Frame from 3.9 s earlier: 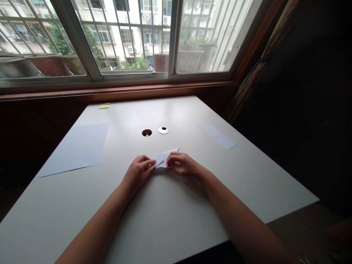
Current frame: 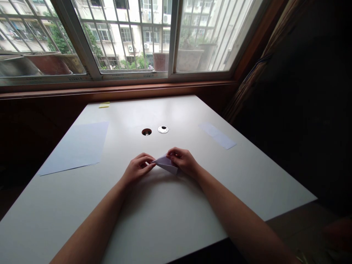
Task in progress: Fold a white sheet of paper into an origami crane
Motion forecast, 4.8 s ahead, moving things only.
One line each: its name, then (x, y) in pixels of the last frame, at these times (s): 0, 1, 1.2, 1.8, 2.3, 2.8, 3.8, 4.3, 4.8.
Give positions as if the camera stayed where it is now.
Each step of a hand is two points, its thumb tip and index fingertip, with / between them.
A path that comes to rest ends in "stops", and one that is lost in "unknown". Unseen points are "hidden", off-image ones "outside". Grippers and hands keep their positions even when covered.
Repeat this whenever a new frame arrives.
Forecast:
folded white origami paper: (167, 164) (167, 162) (167, 162) (167, 162) (165, 157) (162, 156) (163, 163) stops
right hand: (168, 157)/(168, 157) (167, 159)/(163, 159) (167, 159)/(163, 159) (167, 158)/(164, 157) (168, 158)/(164, 156) (163, 163)/(159, 155) (161, 163)/(158, 161) stops

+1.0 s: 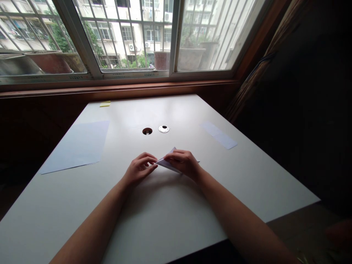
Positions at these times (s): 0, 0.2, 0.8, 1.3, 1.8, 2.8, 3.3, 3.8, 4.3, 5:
folded white origami paper: (168, 162) (168, 162) (168, 162) (166, 157) (163, 156) (164, 163) (165, 164) (165, 165) (165, 164) (167, 161)
left hand: (157, 166)/(159, 164) (157, 166)/(158, 164) (154, 163)/(156, 163) (156, 169)/(156, 160) (157, 168)/(156, 158) (156, 166)/(158, 161) (154, 164)/(157, 160) (153, 162)/(157, 160) (154, 160)/(155, 160) (150, 158)/(151, 159)
right hand: (168, 159)/(165, 159) (168, 159)/(164, 159) (168, 158)/(165, 158) (169, 158)/(165, 156) (164, 164)/(160, 155) (162, 163)/(159, 161) (163, 162)/(160, 161) (163, 162)/(161, 161) (167, 157)/(165, 157) (181, 151)/(175, 147)

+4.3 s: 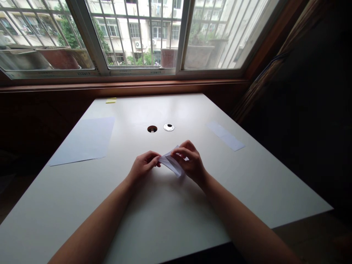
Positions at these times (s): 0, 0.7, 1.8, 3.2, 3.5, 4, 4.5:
folded white origami paper: (172, 162) (174, 160) (175, 159) (175, 158) (175, 158) (175, 161) (174, 169)
left hand: (161, 158)/(161, 158) (157, 155)/(157, 157) (154, 154)/(155, 156) (165, 166)/(165, 164) (165, 167)/(165, 167) (167, 172)/(169, 171) (162, 165)/(166, 158)
right hand: (174, 156)/(172, 155) (189, 150)/(183, 146) (194, 146)/(197, 153) (180, 153)/(178, 139) (184, 146)/(177, 140) (187, 143)/(176, 144) (181, 145)/(176, 147)

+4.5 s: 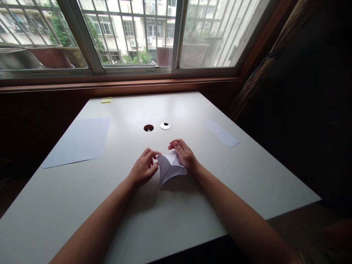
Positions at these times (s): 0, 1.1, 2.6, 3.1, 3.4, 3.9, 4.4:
folded white origami paper: (170, 166) (157, 153) (158, 153) (161, 157) (163, 156) (160, 154) (159, 152)
left hand: (158, 163)/(162, 157) (146, 156)/(145, 159) (147, 154)/(148, 147) (156, 168)/(167, 154) (157, 170)/(176, 158) (154, 162)/(156, 159) (150, 151)/(153, 153)
right hand: (176, 143)/(171, 145) (166, 161)/(169, 152) (168, 157)/(168, 159) (167, 162)/(167, 161) (168, 161)/(168, 162) (169, 161)/(169, 162) (169, 160)/(166, 148)

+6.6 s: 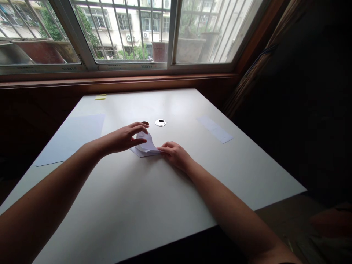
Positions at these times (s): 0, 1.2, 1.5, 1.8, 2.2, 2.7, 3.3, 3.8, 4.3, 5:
folded white origami paper: (146, 147) (153, 155) (150, 151) (150, 151) (151, 154) (152, 155) (157, 153) (158, 153) (150, 149) (150, 153)
left hand: (145, 142)/(149, 135) (155, 138)/(155, 130) (145, 141)/(146, 130) (141, 154)/(142, 153) (142, 157)/(142, 155) (142, 156)/(142, 155) (144, 157)/(151, 151) (148, 160)/(154, 148) (140, 151)/(146, 143) (136, 157)/(149, 146)
right hand: (163, 152)/(156, 150) (158, 157)/(159, 157) (159, 156)/(160, 156) (159, 155)/(160, 156) (159, 160)/(158, 159) (158, 160)/(156, 155) (162, 155)/(160, 156) (163, 154)/(163, 155) (159, 158)/(153, 157) (162, 154)/(160, 144)

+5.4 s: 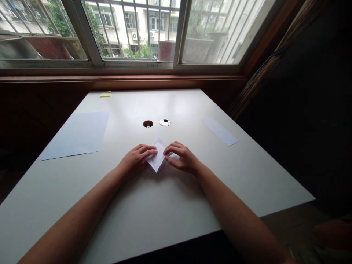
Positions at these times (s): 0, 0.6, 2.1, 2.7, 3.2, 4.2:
left hand: (148, 159)/(159, 153) (148, 159)/(158, 152) (147, 147)/(151, 152) (146, 159)/(151, 155) (150, 163)/(150, 159) (156, 165)/(154, 141)
right hand: (167, 159)/(165, 157) (167, 158)/(160, 153) (166, 149)/(174, 154) (167, 152)/(167, 153) (164, 152)/(164, 149) (162, 157)/(163, 149)

